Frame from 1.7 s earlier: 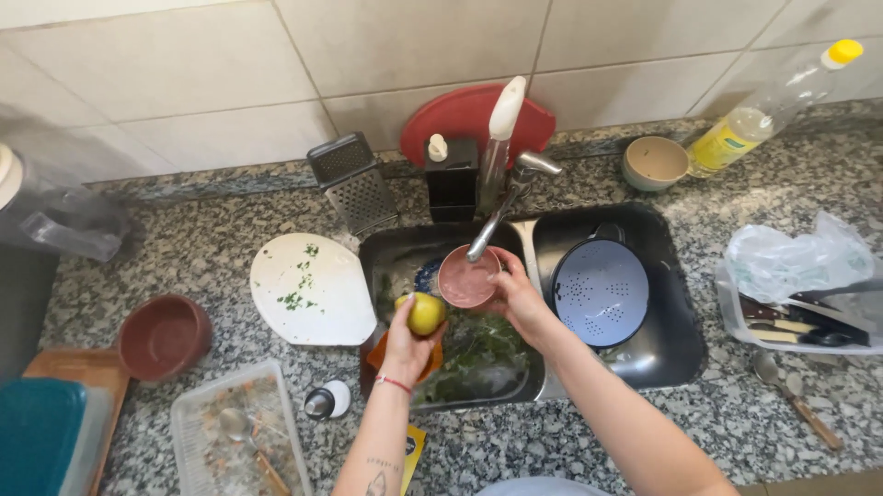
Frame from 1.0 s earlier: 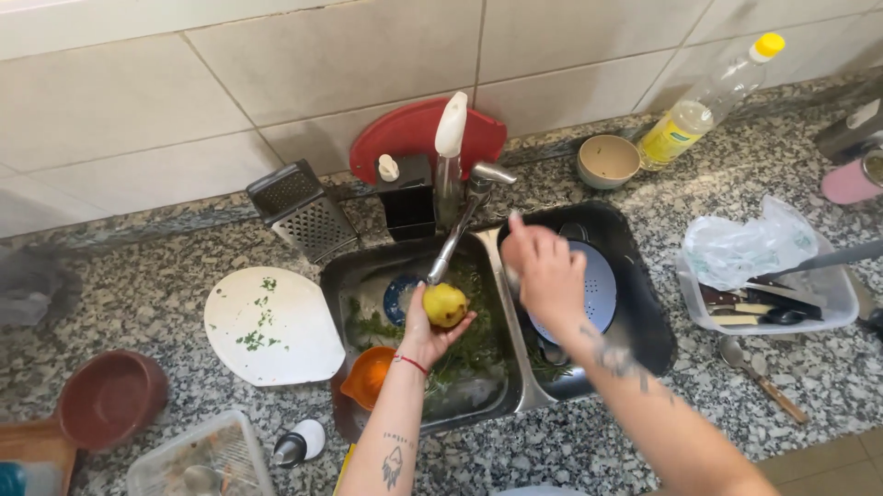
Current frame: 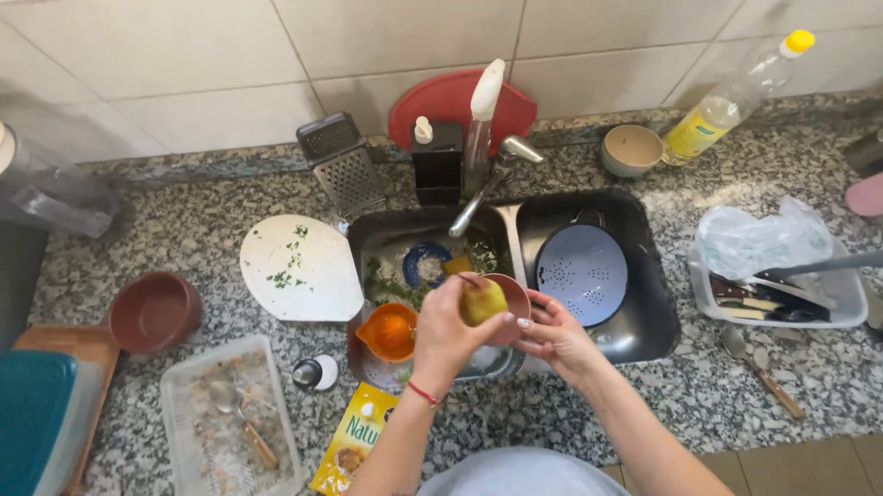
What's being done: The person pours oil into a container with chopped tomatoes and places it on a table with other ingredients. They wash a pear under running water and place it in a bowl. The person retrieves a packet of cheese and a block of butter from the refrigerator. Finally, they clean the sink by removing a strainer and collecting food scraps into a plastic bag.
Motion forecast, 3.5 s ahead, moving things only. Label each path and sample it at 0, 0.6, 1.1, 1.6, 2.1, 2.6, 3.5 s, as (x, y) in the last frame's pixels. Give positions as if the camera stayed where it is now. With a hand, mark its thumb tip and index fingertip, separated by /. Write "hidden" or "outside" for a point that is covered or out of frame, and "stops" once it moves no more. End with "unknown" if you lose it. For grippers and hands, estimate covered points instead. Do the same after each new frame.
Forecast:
yellow pear: (483, 302) (490, 335) (438, 366) outside outside outside outside
small terracotta bowl: (502, 309) (497, 330) (442, 358) outside outside outside outside
left hand: (515, 324)/(478, 283) (451, 340)/(458, 311) (382, 391)/(392, 355) outside outside outside outside
right hand: (517, 324)/(524, 291) (526, 347)/(520, 321) (550, 303)/(525, 284) outside outside outside outside

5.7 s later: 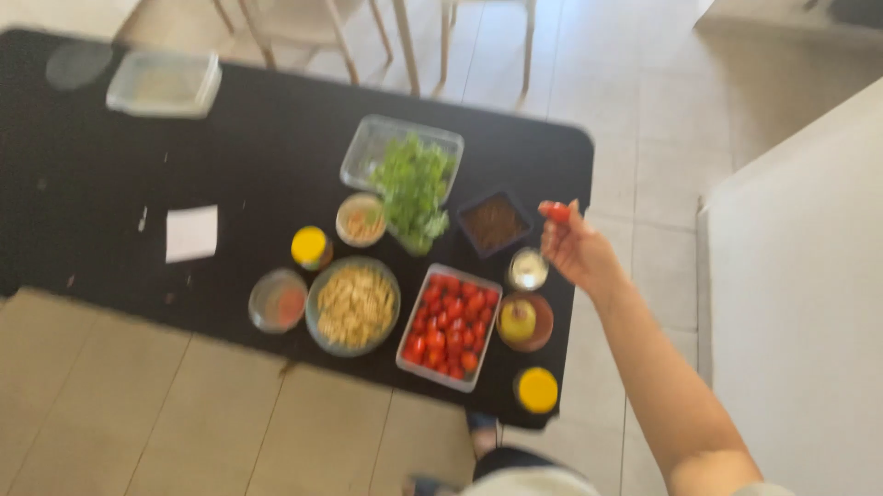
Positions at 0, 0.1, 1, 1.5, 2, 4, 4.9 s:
single cherry tomato: (556, 212) (554, 227) (473, 309) (434, 349) hidden hidden hidden
right hand: (573, 202)/(546, 205) (562, 227)/(549, 218) (472, 321)/(469, 307) (449, 360)/(438, 338) (455, 340)/(436, 315) outside outside

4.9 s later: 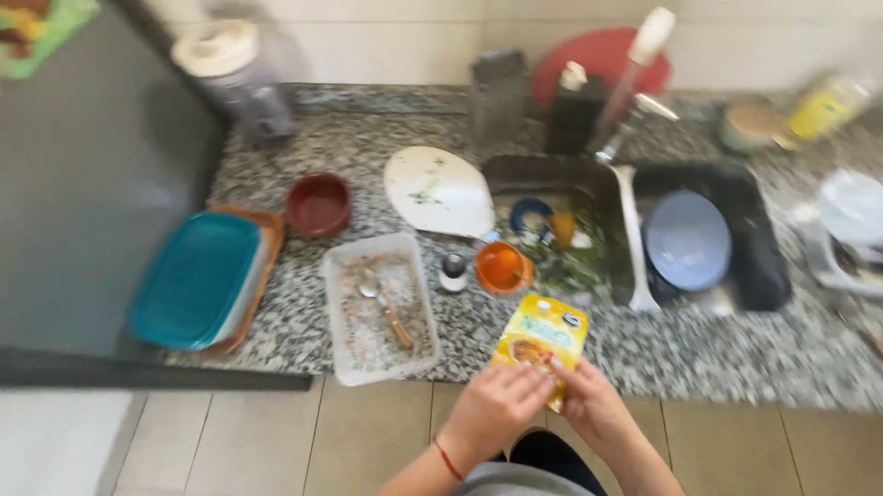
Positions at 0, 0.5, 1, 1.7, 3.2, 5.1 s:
yellow Natura packet: (539, 347) (438, 457) outside outside outside outside
gray refrigerator door: (138, 375) (138, 375) (138, 375) (138, 375) (138, 375) outside
left hand: (538, 396)/(551, 384) outside outside outside outside outside
right hand: (555, 366)/(545, 354) outside/(437, 448) outside outside outside outside

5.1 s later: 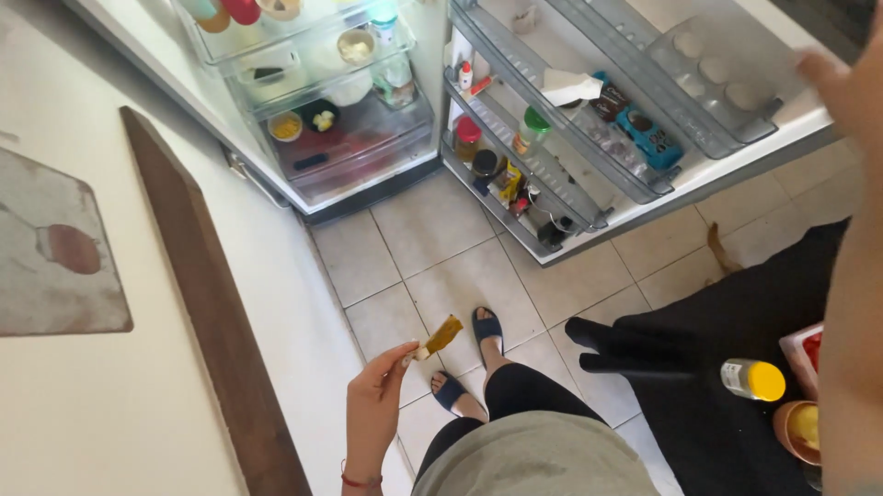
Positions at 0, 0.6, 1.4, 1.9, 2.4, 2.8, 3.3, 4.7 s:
yellow Natura packet: (440, 338) (468, 268) (500, 189) stops
yellow CadaDia mayonnaise pouch: (510, 179) (510, 179) (510, 179) (508, 168) (440, 227) (395, 281) (363, 304) (404, 307)
gray refrigerator door: (628, 124) (602, 98) stops
left hand: (402, 366)/(417, 347) (440, 328)/(437, 301) unknown
right hand: (771, 77)/(835, 12) (492, 270)/(492, 272) (500, 190)/(512, 186) (512, 169)/(520, 168) (462, 213)/(462, 210) (413, 307)/(413, 289) (415, 338)/(414, 326) (438, 349)/(440, 323)

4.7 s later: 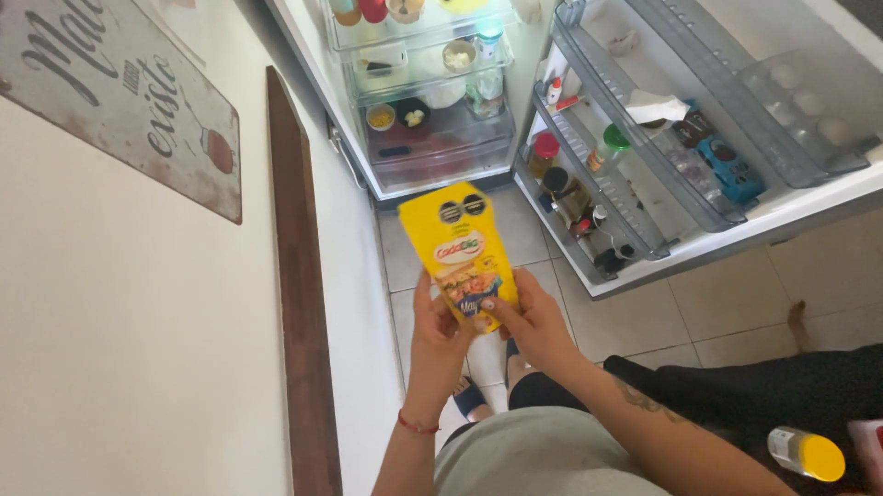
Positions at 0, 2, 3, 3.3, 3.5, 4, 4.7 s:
yellow CadaDia mayonnaise pouch: (462, 256) (565, 188) (573, 203) stops
white paper towel: (655, 107) (655, 107) (655, 107) (655, 107) (655, 107) (655, 107) (648, 85)
right hand: (484, 298)/(489, 282) (571, 203)/(575, 202) (475, 288)/(457, 269) (525, 323)/(486, 270) (609, 218)/(611, 229) (666, 142)/(671, 111) (638, 93)/(659, 82)

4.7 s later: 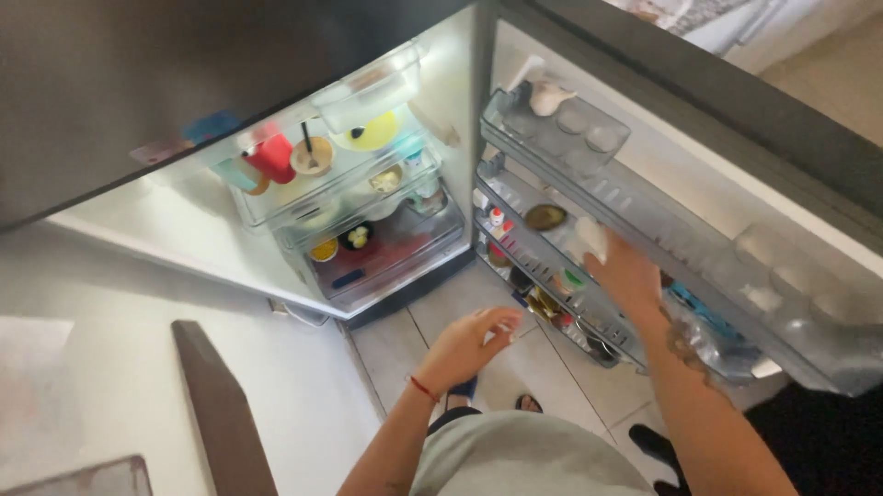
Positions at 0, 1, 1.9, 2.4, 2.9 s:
white paper towel: (590, 240) (640, 332) (539, 317) (486, 312) (467, 328)
dark avocado half: (545, 216) (546, 209) (519, 310) hidden hidden
left hand: (512, 337)/(521, 316) (540, 220)/(540, 209) (519, 312)/(531, 270) (485, 324)/(474, 305) (475, 347)/(465, 319)
right hand: (584, 254)/(599, 229) (689, 359)/(671, 330) (544, 312)/(541, 292) (482, 307)/(504, 297) (484, 335)/(486, 306)

